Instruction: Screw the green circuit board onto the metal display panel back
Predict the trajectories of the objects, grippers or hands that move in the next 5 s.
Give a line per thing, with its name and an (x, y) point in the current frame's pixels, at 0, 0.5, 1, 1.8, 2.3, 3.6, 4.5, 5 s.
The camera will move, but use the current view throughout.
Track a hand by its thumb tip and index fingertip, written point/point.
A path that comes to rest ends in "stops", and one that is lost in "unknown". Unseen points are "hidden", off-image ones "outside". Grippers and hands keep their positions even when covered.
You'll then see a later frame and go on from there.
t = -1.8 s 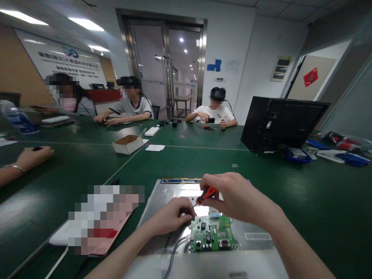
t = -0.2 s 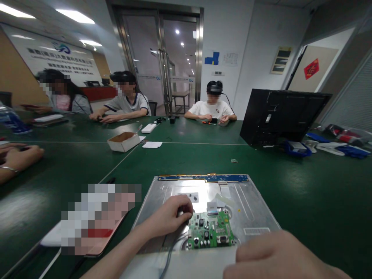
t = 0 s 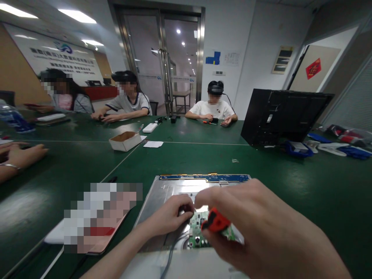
red and black screwdriver: (215, 222) (205, 188) (198, 192) (195, 195) (196, 194) (198, 195) stops
right hand: (211, 235)/(194, 219) (203, 192)/(197, 180) (196, 197)/(191, 186) (197, 199)/(190, 192) (196, 196)/(193, 191) (197, 199)/(196, 192) (199, 198)/(196, 190) (201, 199)/(194, 190)

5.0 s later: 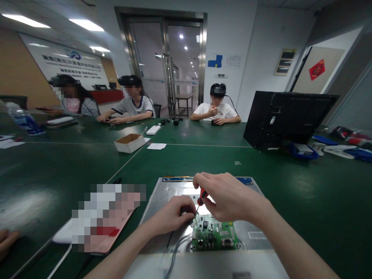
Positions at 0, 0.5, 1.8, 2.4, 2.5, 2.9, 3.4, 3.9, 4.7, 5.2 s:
right hand: (205, 201)/(198, 192) (205, 201)/(198, 191) (202, 201)/(198, 194) (203, 201)/(197, 192) (202, 199)/(196, 191) (202, 201)/(197, 193) (199, 198)/(198, 193) (198, 197)/(198, 192) (202, 199)/(198, 192) (202, 200)/(198, 193)

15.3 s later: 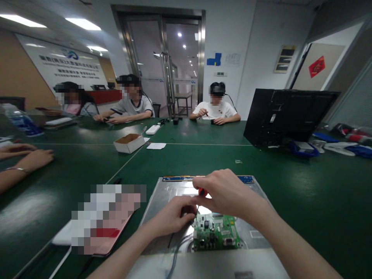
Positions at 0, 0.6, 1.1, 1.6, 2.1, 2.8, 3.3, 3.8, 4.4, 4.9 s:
right hand: (194, 197)/(201, 195) (197, 196)/(200, 195) (195, 198)/(202, 197) (196, 199)/(200, 199) (196, 197)/(199, 194) (199, 201)/(196, 193) (200, 200)/(196, 193) (200, 201)/(195, 191) stops

